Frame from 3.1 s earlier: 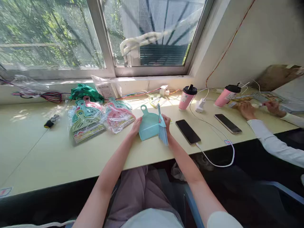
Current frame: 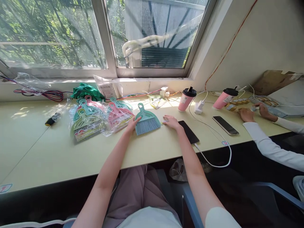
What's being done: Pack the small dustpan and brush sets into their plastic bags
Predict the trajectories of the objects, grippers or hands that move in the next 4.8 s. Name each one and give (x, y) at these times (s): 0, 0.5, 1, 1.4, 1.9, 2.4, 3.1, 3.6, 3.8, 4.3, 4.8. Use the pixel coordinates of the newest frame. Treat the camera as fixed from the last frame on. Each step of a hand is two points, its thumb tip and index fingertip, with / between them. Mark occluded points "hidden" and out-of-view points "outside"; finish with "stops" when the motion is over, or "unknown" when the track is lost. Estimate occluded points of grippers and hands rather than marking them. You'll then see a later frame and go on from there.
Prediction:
teal dustpan: (147, 120) (145, 117) (143, 117) (143, 117) (143, 116) (143, 119) (138, 112) (143, 113) (143, 114) (147, 112) (149, 113)
teal hand brush: (146, 122) (144, 119) (143, 118) (143, 118) (143, 118) (141, 116) (137, 112) (142, 113) (142, 113) (146, 111) (149, 112)
colorful label card: (166, 120) (167, 126) (165, 126) (167, 130) (158, 128) (145, 124) (142, 117) (147, 117) (147, 118) (151, 116) (153, 115)
clear plastic bag: (116, 123) (116, 123) (116, 123) (116, 123) (116, 123) (116, 123) (116, 123) (116, 123) (116, 123) (110, 123) (123, 120)
right hand: (163, 121)/(162, 117) (166, 128)/(167, 123) (166, 131)/(169, 127) (169, 134)/(168, 127) (159, 127)/(156, 126) (149, 121)/(146, 119) (146, 116)/(152, 112) (145, 118)/(148, 116) (145, 118)/(148, 116) (150, 117)/(152, 115) (151, 117)/(154, 115)

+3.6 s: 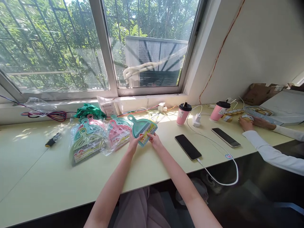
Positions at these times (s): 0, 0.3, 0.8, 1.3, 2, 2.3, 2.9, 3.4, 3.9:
teal dustpan: (143, 129) (144, 130) (147, 128) (150, 128) (146, 131) (145, 133) (145, 134) (143, 132) (147, 127)
teal hand brush: (143, 129) (143, 129) (146, 127) (149, 127) (145, 130) (144, 132) (143, 134) (142, 131) (146, 126)
colorful label card: (148, 133) (148, 133) (151, 131) (154, 131) (151, 132) (150, 134) (149, 136) (147, 134) (151, 131)
clear plastic bag: (115, 141) (115, 141) (112, 140) (124, 137) (122, 133) (122, 132) (121, 128) (124, 126) (145, 128)
left hand: (144, 135)/(136, 127) (143, 135)/(136, 127) (126, 131)/(124, 126) (135, 137)/(140, 137) unknown

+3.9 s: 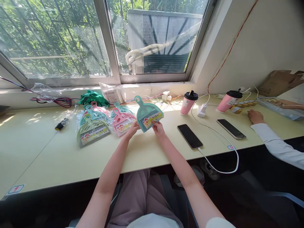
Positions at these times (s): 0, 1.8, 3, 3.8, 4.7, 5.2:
left hand: (144, 126)/(144, 120) (147, 125)/(141, 115) (144, 120)/(146, 119) (147, 124)/(145, 120) stops
right hand: (151, 121)/(153, 119) (156, 121)/(155, 121) (159, 117)/(158, 118) (157, 116)/(156, 117) (152, 120)/(155, 118) (153, 120)/(156, 117)

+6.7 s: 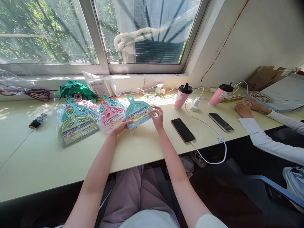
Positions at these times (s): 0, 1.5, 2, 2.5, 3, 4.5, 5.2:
teal dustpan: (138, 112) (141, 111) (136, 117) (115, 122) (103, 113) (109, 108) (109, 108)
teal hand brush: (138, 111) (141, 111) (135, 117) (114, 121) (103, 112) (109, 108) (109, 108)
colorful label card: (140, 117) (141, 118) (136, 124) (112, 128) (99, 119) (108, 114) (108, 114)
clear plastic bag: (139, 114) (141, 113) (136, 119) (114, 123) (103, 114) (108, 109) (108, 109)
green dustpan: hidden hidden hidden hidden hidden (146, 128) (132, 110)
green hand brush: hidden hidden hidden hidden hidden (145, 127) (131, 110)
colorful label card: hidden hidden hidden hidden hidden (142, 134) (134, 117)
clear plastic bag: hidden hidden hidden hidden hidden (144, 129) (129, 110)
left hand: (134, 122)/(134, 117) (137, 119)/(135, 117) (132, 125)/(131, 119) (133, 118)/(134, 112) (121, 110)/(119, 103) (139, 121)/(141, 124) (124, 112)/(124, 110)
right hand: (148, 111)/(149, 113) (150, 112)/(151, 114) (146, 115)/(147, 117) (135, 119)/(135, 119) (145, 109)/(147, 102) unknown

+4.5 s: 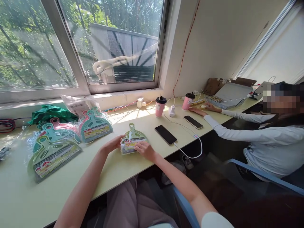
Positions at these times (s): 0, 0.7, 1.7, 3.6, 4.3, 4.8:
green dustpan: (133, 140) (118, 126) (117, 130) (130, 128) (129, 129) (125, 128)
green hand brush: (133, 139) (117, 126) (117, 130) (129, 128) (129, 129) (125, 128)
colorful label card: (131, 147) (118, 132) (120, 134) (131, 132) (133, 134) (133, 142)
clear plastic bag: (133, 142) (115, 126) (105, 128) (88, 157) stops
left hand: (126, 135)/(128, 137) (110, 129)/(110, 127) (98, 129)/(102, 127) unknown

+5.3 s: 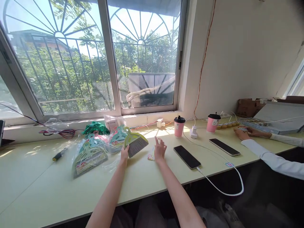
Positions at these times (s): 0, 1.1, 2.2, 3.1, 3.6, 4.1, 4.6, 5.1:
green dustpan: (135, 142) (143, 153) (135, 150) (133, 147) (141, 151) stops
green hand brush: (135, 144) (142, 152) (158, 146) (158, 138) (141, 150) stops
left hand: (130, 143)/(130, 144) (135, 149)/(138, 149) (128, 149)/(128, 154) (124, 147)/(124, 144) (137, 148)/(136, 145) (141, 152)/(138, 146) (140, 151)/(138, 145) (138, 150)/(137, 143)
right hand: (157, 146)/(154, 137) (147, 141)/(146, 147) (161, 136)/(159, 141) (164, 133)/(164, 133) (147, 141)/(147, 142) (145, 141)/(146, 142) (146, 141)/(147, 144) (142, 140)/(142, 138)

